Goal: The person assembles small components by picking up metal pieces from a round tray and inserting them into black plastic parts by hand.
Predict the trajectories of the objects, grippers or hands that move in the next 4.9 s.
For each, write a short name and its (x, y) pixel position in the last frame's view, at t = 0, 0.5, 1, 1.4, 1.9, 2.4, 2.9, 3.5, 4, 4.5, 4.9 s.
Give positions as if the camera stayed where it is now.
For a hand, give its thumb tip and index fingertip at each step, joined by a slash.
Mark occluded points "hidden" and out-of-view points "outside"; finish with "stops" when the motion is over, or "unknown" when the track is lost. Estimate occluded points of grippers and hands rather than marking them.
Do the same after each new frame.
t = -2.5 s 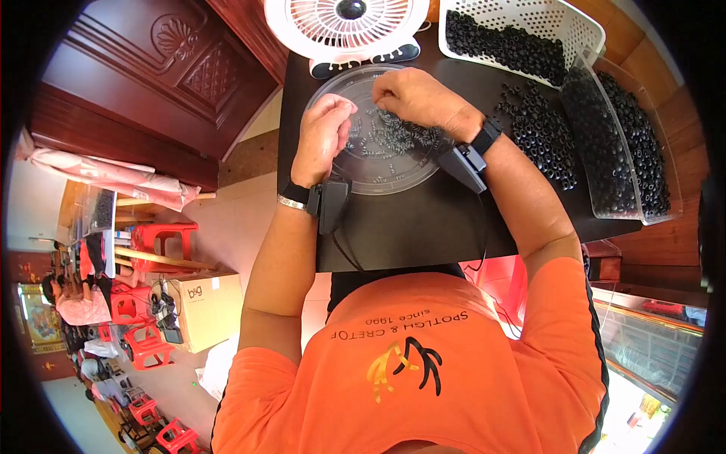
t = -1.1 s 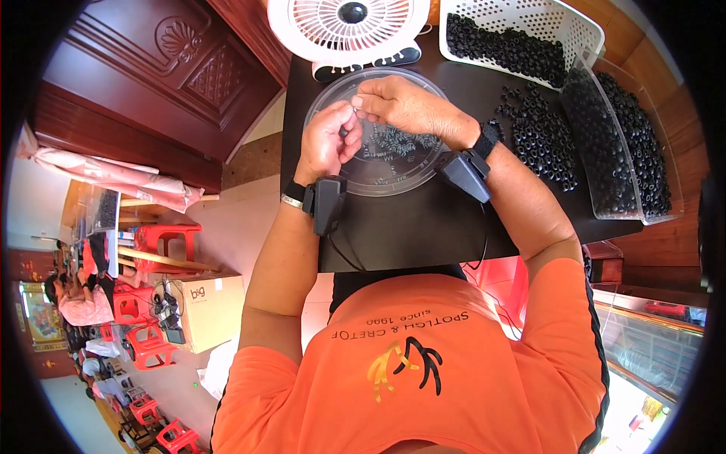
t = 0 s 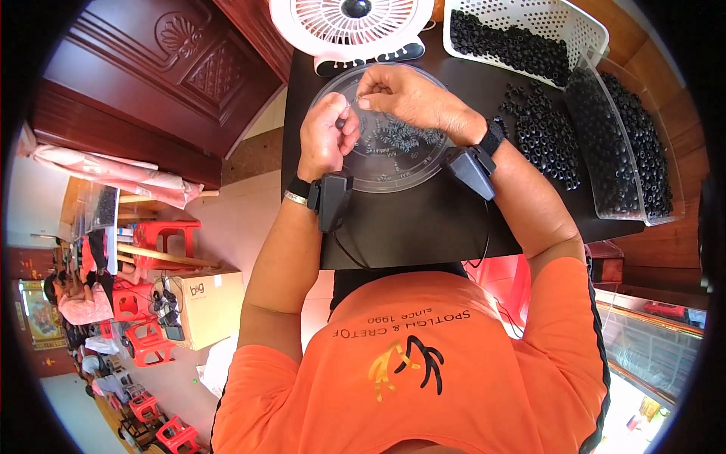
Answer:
left hand: (340, 96)/(343, 112) (354, 100)/(359, 108) (358, 101)/(360, 113) (342, 95)/(350, 112) (347, 98)/(351, 111) (353, 100)/(357, 110) (367, 105)/(363, 104) (346, 100)/(348, 117) (350, 100)/(350, 107) (356, 102)/(358, 113) (346, 99)/(346, 110)
right hand: (359, 102)/(366, 102) (363, 106)/(362, 98) (356, 93)/(367, 109) (371, 89)/(377, 91) (385, 109)/(386, 103) (369, 92)/(372, 92) (355, 91)/(363, 103) (362, 105)/(362, 108) (364, 96)/(368, 107) (358, 97)/(367, 109) (381, 97)/(381, 86)

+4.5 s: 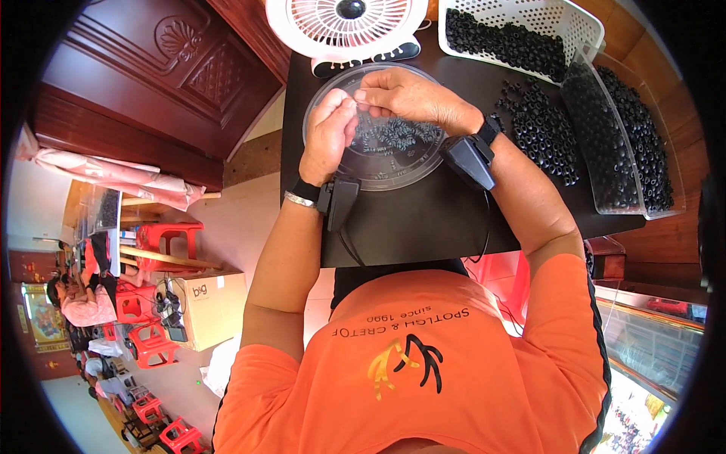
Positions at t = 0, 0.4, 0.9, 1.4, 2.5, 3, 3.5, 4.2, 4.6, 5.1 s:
left hand: (353, 102)/(355, 113) (343, 100)/(343, 110) (350, 101)/(353, 110) (346, 98)/(351, 105) (333, 95)/(336, 106) (334, 96)/(337, 104) (342, 98)/(348, 101) (351, 100)/(359, 109) (344, 97)/(354, 107) unknown
right hand: (355, 97)/(364, 109) (378, 97)/(378, 86) (366, 101)/(366, 95) (363, 90)/(360, 84) (376, 102)/(377, 96) (379, 113)/(374, 109) (390, 107)/(381, 103) (361, 103)/(349, 91) (357, 82)/(365, 90) (356, 84)/(369, 102)

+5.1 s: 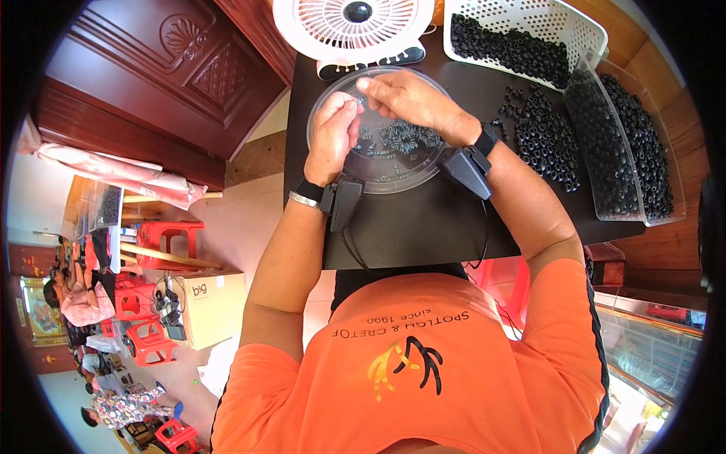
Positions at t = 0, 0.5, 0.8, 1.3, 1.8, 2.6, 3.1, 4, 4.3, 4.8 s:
black plastic cap: hidden hidden hidden hidden hidden hidden (336, 124) (424, 224) (430, 227) (417, 233)
right hand: (361, 87)/(374, 105) (369, 99)/(370, 96) (365, 102)/(367, 102) (360, 98)/(370, 112) (399, 86)/(399, 77) (456, 144)/(455, 136) (462, 207)/(462, 200) (430, 232)/(435, 217) (430, 238)/(440, 223) (424, 241)/(416, 223)

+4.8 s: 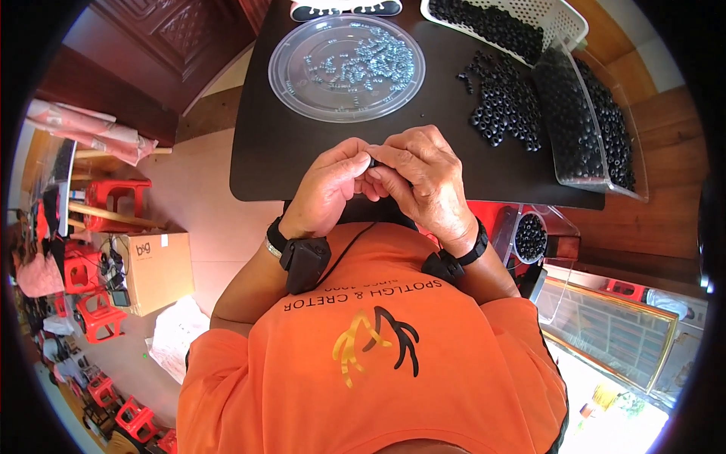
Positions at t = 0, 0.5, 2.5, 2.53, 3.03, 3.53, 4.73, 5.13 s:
black plastic cap: (373, 162) (309, 144) (335, 162) (336, 162) (341, 151) (349, 156) (327, 134) (338, 138)
small metal spring: hidden hidden (348, 123) (350, 124) (361, 138) hidden (376, 144) (377, 139)
left hand: (362, 151)/(380, 162) (293, 136)/(311, 161) (339, 122)/(347, 137) (339, 122)/(347, 137) (310, 112)/(345, 117) (313, 115)/(350, 121) (325, 136)/(333, 121) (326, 130)/(342, 132)
right hand: (380, 172)/(373, 149) (348, 98)/(347, 91) (365, 128)/(367, 120) (366, 128)/(367, 120) (380, 139)/(383, 130) (368, 148)/(374, 142) (383, 148)/(388, 144) (387, 145)/(390, 136)

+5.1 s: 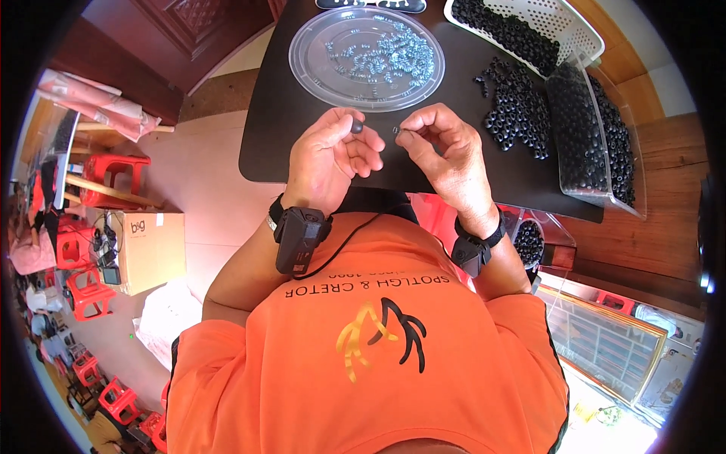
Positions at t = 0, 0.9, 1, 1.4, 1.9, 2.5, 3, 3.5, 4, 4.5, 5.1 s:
black plastic cap: (356, 126) hidden hidden hidden (353, 120) (371, 122) (358, 120) (371, 133) (360, 132) (350, 131) (353, 131)
small metal spring: (396, 131) (386, 113) (385, 111) (381, 104) (396, 104) (386, 119) (377, 132) hidden hidden hidden hidden
left hand: (345, 117)/(360, 121) (385, 119)/(385, 98) (386, 113)/(386, 92) (370, 89)/(373, 95) (325, 85)/(364, 93) (335, 96)/(369, 103) (341, 114)/(362, 129) (358, 122)/(375, 135) (352, 130)/(376, 143) (340, 124)/(353, 139) (342, 124)/(355, 138)
right hand: (405, 138)/(408, 130) (390, 144)/(383, 128) (389, 137)/(385, 123) (394, 110)/(389, 102) (406, 105)/(396, 104) (372, 138)/(378, 124) (389, 132)/(391, 126) (380, 139)/(381, 138) (375, 139)/(378, 140) (472, 86)/(473, 80) (487, 78)/(485, 76)

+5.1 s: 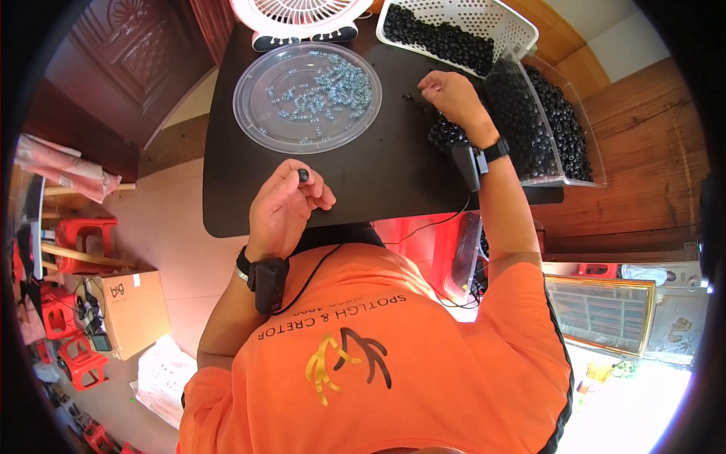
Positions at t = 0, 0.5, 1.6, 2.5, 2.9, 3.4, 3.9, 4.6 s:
black plastic cap: (303, 175) (311, 175) (315, 178) (323, 178) (332, 189) (325, 186) (321, 176) (324, 184)
small black plastic part: hidden (388, 106) (335, 153) (330, 172) (328, 171) (325, 169) (322, 168) hidden
left hand: (292, 170)/(306, 181) (300, 171)/(316, 182) (302, 174)/(320, 183) (311, 173)/(325, 184) (326, 182)/(329, 193) (321, 183)/(330, 191) (302, 175)/(322, 174) (309, 184)/(332, 184)
right hand: (425, 91)/(423, 89) (395, 101)/(384, 101) (340, 152)/(328, 144) (338, 169)/(330, 169) (339, 178)/(342, 177) (333, 177)/(329, 179) (320, 189)/(324, 162) (326, 193)/(330, 176)

